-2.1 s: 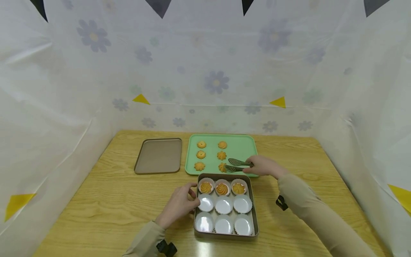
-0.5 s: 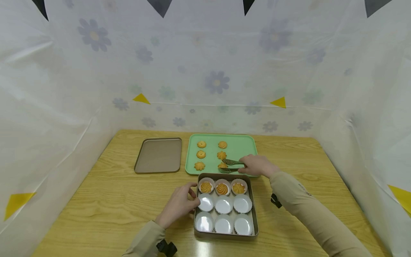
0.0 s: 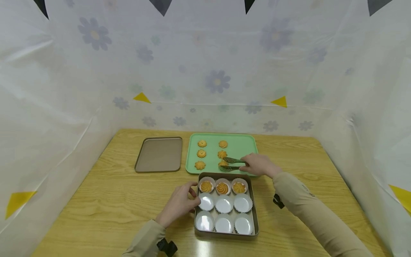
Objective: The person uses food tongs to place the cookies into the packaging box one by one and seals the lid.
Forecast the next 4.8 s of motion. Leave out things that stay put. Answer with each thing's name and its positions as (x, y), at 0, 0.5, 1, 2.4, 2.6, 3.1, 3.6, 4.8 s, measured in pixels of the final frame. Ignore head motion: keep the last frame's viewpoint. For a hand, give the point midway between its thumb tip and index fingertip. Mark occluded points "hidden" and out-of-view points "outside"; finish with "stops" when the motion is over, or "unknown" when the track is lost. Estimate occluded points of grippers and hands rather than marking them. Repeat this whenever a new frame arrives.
metal food tongs: (236, 164) (237, 162) (237, 164) (224, 194) (224, 194) (222, 195) stops
flower-shaped cookie: (223, 163) (223, 162) (221, 161) (209, 196) (208, 197) (207, 199) stops
right hand: (243, 170) (243, 165) (244, 166) (234, 196) (233, 196) stops

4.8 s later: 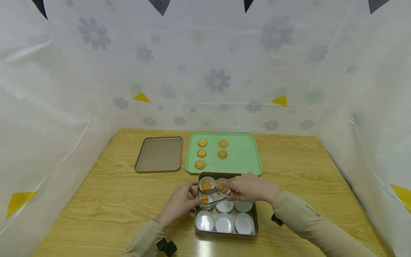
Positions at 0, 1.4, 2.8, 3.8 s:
metal food tongs: (220, 196) (219, 193) (227, 182) (243, 154)
right hand: (232, 198) (232, 194) (236, 182) (249, 159)

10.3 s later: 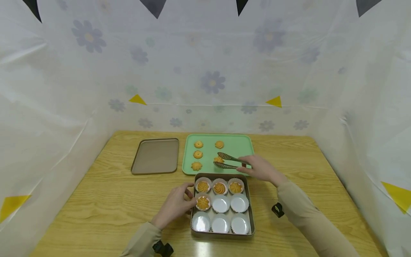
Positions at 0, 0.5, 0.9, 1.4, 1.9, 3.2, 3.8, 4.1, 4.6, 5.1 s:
metal food tongs: (232, 162) (233, 170) (234, 177) (235, 185) (237, 194) (232, 198) (232, 198) (232, 198) (232, 198) (233, 190)
flower-shaped cookie: (218, 160) (219, 168) (220, 176) (221, 185) (223, 194) (221, 201) (219, 202) (219, 202) (219, 204) (220, 206)
right hand: (239, 165) (241, 172) (244, 180) (246, 187) (246, 195) (244, 201) (244, 202) (243, 201) (242, 201) (243, 191)

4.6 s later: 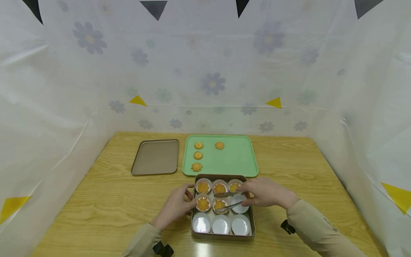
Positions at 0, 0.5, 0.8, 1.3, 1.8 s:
metal food tongs: (232, 199) (233, 190) (237, 175) (239, 154) (230, 149)
right hand: (242, 201) (243, 192) (245, 179) (243, 161) (236, 156)

